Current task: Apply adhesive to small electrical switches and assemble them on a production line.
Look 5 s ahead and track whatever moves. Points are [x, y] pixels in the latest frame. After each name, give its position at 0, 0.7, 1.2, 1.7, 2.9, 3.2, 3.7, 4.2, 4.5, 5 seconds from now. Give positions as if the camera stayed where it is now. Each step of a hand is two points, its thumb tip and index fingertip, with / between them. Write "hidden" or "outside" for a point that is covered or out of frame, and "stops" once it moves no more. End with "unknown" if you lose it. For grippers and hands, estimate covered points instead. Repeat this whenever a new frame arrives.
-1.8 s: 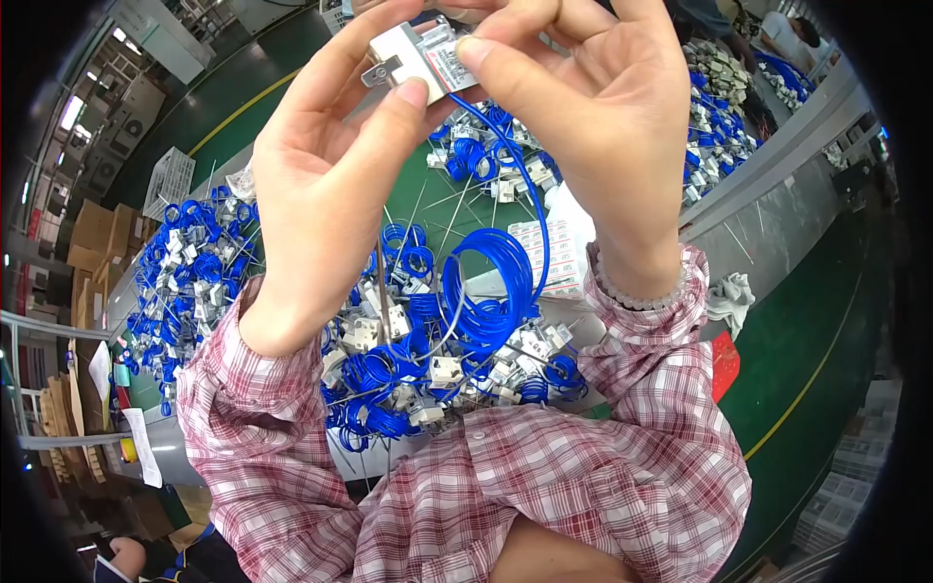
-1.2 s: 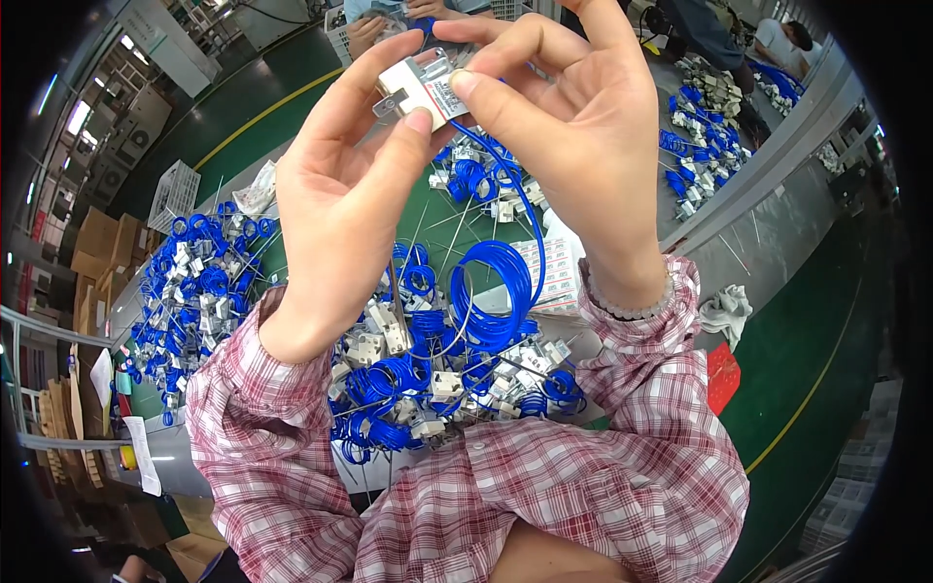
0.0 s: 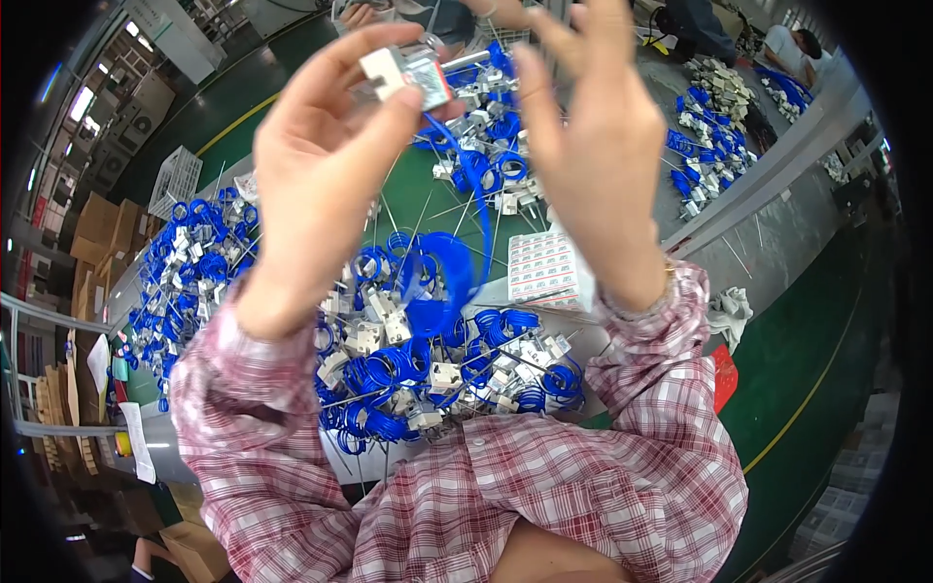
white switch with blue coil: hidden hidden hidden hidden [514, 5] [431, 111] [422, 102] [433, 106] stops
small red and white label sticker: hidden [642, 31] [609, 43] [584, 54] [495, 21] [451, 12] [457, 90] [449, 112] stops
left hand: [415, 90]/[412, 33] [339, 297]/[348, 284] [318, 218]/[319, 215] [319, 245]/[329, 231] [352, 67]/[348, 14] [440, 131]/[429, 70] [422, 102]/[427, 69] [435, 115]/[438, 71] stops
right hand: [550, 60]/outside [611, 90]/[643, 43] [652, 117]/[679, 76] [585, 112]/[597, 56] [594, 44]/outside [485, 81]/[451, 27] [476, 96]/[478, 91] [469, 108]/[470, 106] stops

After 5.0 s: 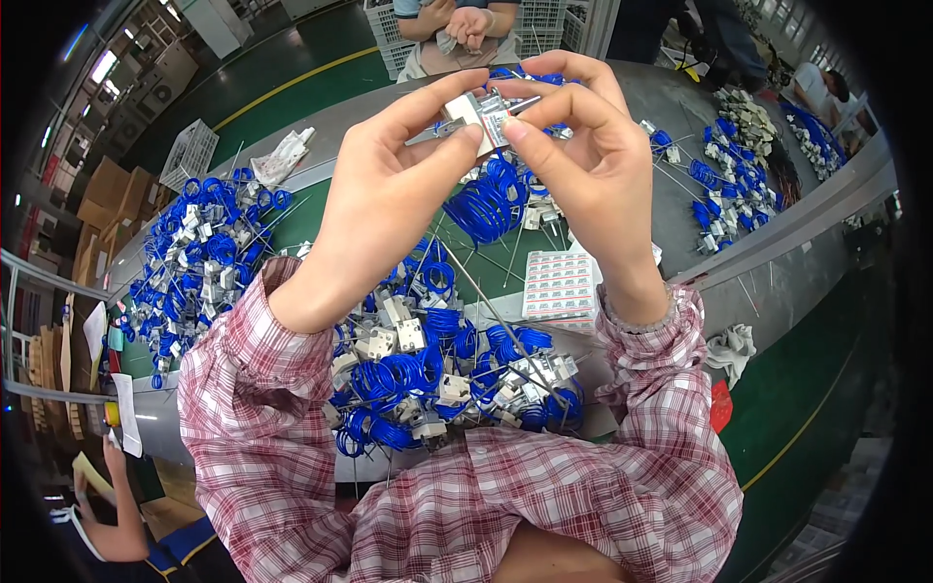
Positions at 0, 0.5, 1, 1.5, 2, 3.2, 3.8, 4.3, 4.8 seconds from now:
white switch with blue coil: [477, 121] [479, 120] [485, 120] [484, 121] [485, 119] [473, 108] [498, 126] [492, 124] [485, 127]
small red and white label sticker: [494, 128] [497, 128] [503, 129] [501, 130] [502, 126] [495, 110] [518, 127] [509, 128] [500, 132]
left hand: [479, 131]/[484, 83] [485, 133]/[486, 81] [489, 131]/[490, 78] [490, 133]/[491, 80] [488, 137]/[490, 92] [470, 118]/[464, 72] [501, 141]/[503, 89] [493, 136]/[491, 88] [489, 139]/[485, 92]
right hand: [515, 128]/[516, 126] [515, 127]/[517, 124] [521, 130]/[531, 130] [521, 127]/[522, 127] [520, 129]/[523, 135] [542, 137]/[537, 101] [544, 125]/[542, 119] [530, 131]/[532, 126] [519, 130]/[524, 131]

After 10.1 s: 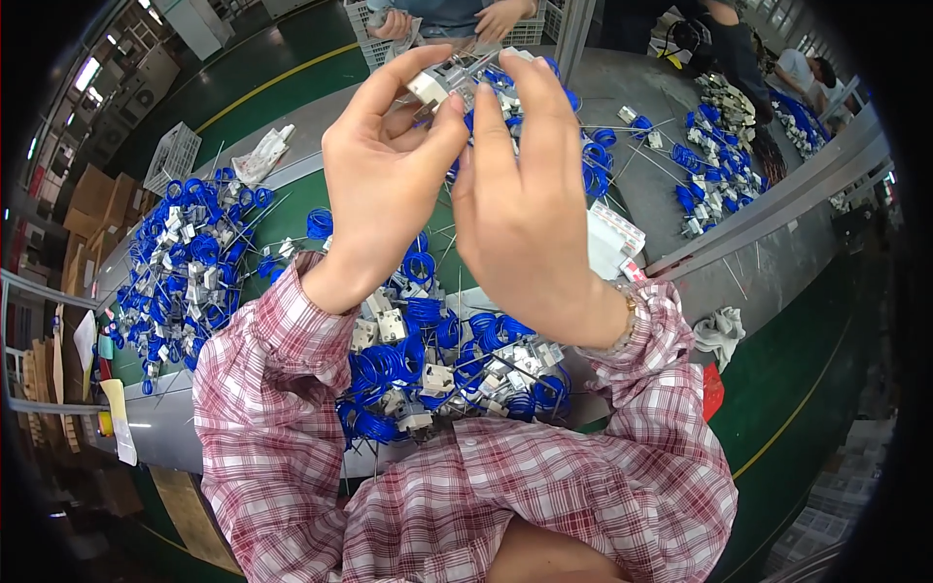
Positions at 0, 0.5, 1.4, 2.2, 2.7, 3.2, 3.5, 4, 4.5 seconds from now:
white switch with blue coil: [442, 87] [368, 212] hidden hidden hidden hidden hidden hidden hidden
adhesive tube with red nozzle: [633, 271] [633, 271] [633, 271] [647, 317] [651, 270] [558, 365] [358, 507] [544, 422] [492, 409]
red-stained white rag: hidden hidden [459, 458] [459, 458] [459, 458] [459, 458] [459, 458] [440, 456] [445, 478]
left hand: [461, 103]/[446, 55] [404, 253]/[407, 207] [353, 355]/[341, 325] [644, 325]/[654, 319] [648, 278]/[659, 276] unknown
right hand: [486, 149]/[491, 97] [637, 180]/[634, 158] [665, 319]/[672, 309] [667, 356]/[668, 356] [678, 362]/[690, 352] [677, 371]/[689, 360] [508, 530]/[487, 509] [503, 483]/[493, 466] [456, 457]/[457, 455]

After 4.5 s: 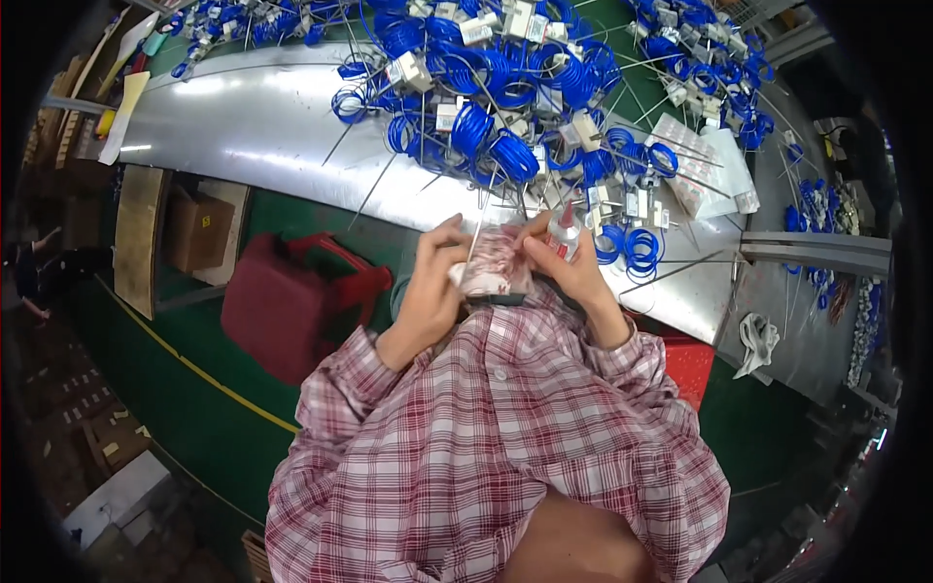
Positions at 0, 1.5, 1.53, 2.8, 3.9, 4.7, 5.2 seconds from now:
adhesive tube with red nozzle: [564, 236] [710, 358] [709, 359] [722, 342] [786, 320] [758, 214] [780, 203]
red-stained white rag: [491, 264] [708, 288] [713, 296] [695, 266] [737, 286] [712, 248] [712, 248]
white switch with blue coil: hidden hidden hidden hidden hidden [498, 18] outside
left hand: [461, 272]/[469, 250] [693, 323]/[706, 311] [702, 330]/[714, 316] [679, 321]/[699, 305] [729, 318]/[733, 288] [501, 33]/[526, 4] outside
right hand: [527, 242]/[525, 244] [709, 389]/[717, 363] [709, 388]/[716, 360] [742, 355]/[750, 342] [803, 340]/[805, 315] [792, 207]/[790, 198] [811, 196]/[807, 190]

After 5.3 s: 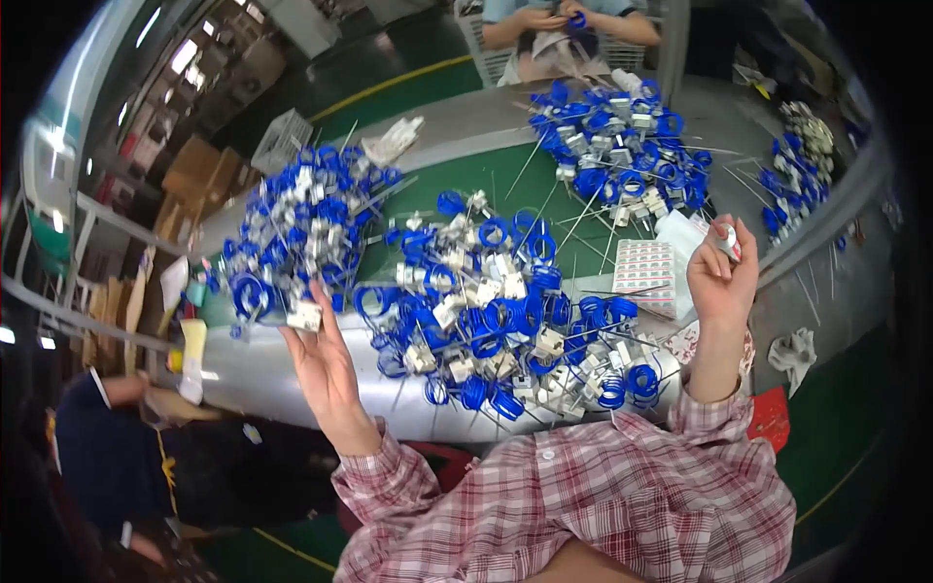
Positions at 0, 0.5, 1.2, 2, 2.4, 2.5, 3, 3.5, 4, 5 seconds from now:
adhesive tube with red nozzle: [729, 239] [767, 270] [751, 249] [750, 243] [696, 240] [686, 250] [645, 306] [640, 313] [619, 306] [613, 309]
white switch with blue coil: [305, 315] [357, 282] [375, 252] [374, 264] [460, 283] [496, 296] [516, 314] [529, 303] [535, 304] [541, 303]
left hand: [280, 323]/[301, 290] [322, 306]/[352, 280] [346, 278]/[371, 233] [346, 292]/[352, 242] [432, 320]/[423, 256] [465, 331]/[454, 280] [524, 368]/[527, 269] [524, 343]/[536, 255] [527, 339]/[537, 258] [530, 333]/[535, 259]
right hand: [739, 222]/[732, 222] [771, 257]/[766, 258] [750, 238]/[749, 240] [749, 234]/[747, 236] [736, 215]/[693, 206] [730, 217]/[679, 213] [730, 282]/[653, 285] [731, 298]/[640, 277] [711, 308]/[610, 277] [700, 309]/[605, 275]

